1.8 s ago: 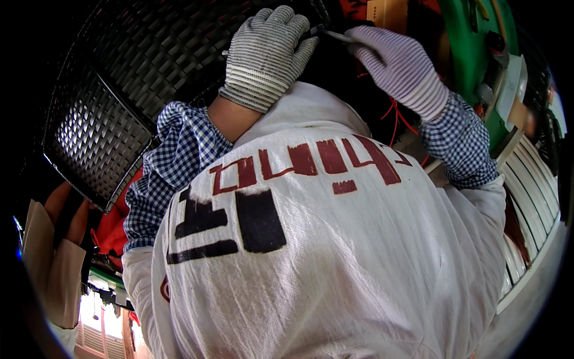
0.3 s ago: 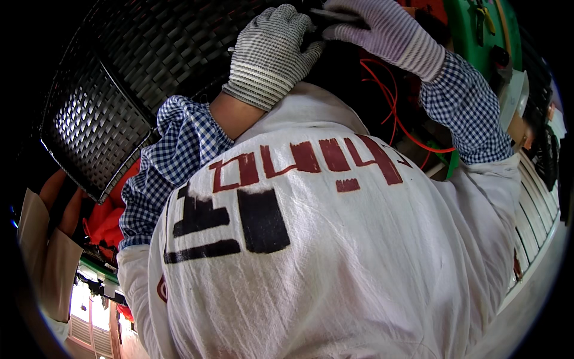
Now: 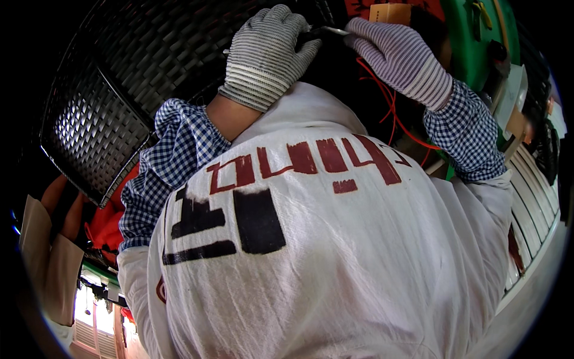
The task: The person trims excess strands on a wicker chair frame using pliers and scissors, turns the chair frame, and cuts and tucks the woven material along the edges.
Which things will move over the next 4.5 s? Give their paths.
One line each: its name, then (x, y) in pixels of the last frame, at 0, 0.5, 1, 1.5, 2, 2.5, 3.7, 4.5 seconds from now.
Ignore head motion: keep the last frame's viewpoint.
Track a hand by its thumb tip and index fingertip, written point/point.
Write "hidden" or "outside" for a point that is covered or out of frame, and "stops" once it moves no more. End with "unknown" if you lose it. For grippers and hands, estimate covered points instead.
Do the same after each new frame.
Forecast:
black wicker strand: (335, 31) (329, 40) (329, 36) (333, 38) (330, 41) (327, 41) (323, 38) (331, 39)
right hand: (350, 42)/(349, 26) (343, 49)/(343, 36) (348, 45)/(347, 32) (343, 45)/(343, 34) (337, 48)/(338, 38) (333, 49)/(335, 38) (347, 46)/(338, 31) (339, 45)/(338, 37)

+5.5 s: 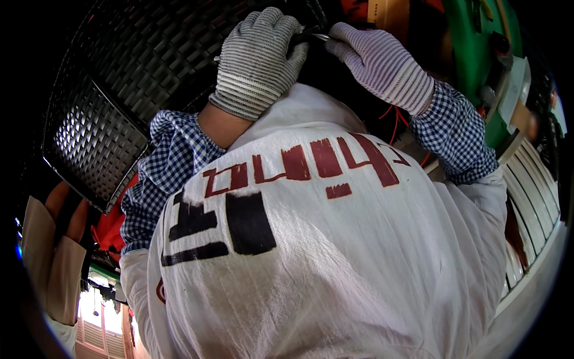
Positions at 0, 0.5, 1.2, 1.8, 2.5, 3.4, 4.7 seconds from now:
right hand: (329, 47)/(329, 34) (341, 45)/(338, 31) (341, 37)/(343, 25) (329, 41)/(348, 35) (337, 40)/(340, 21) (340, 45)/(349, 36) (339, 42)/(355, 41)

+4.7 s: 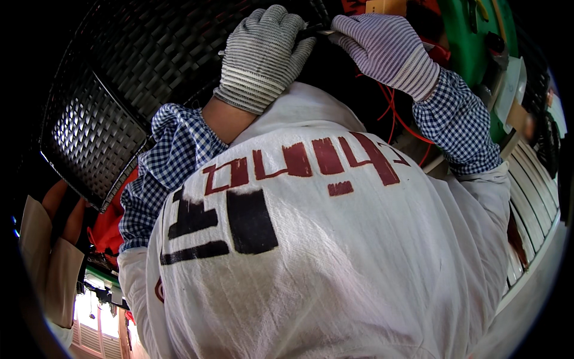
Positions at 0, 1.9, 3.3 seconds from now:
black wicker chair frame: (143, 79) outside outside
slim metal weaving tool: (221, 53) hidden (200, 67)
left hand: (308, 39)/(297, 22) (297, 47)/(292, 33) (314, 91)/(318, 60)
right hand: (339, 40)/(354, 38) (431, 57)/(440, 55) (418, 40)/(423, 35)

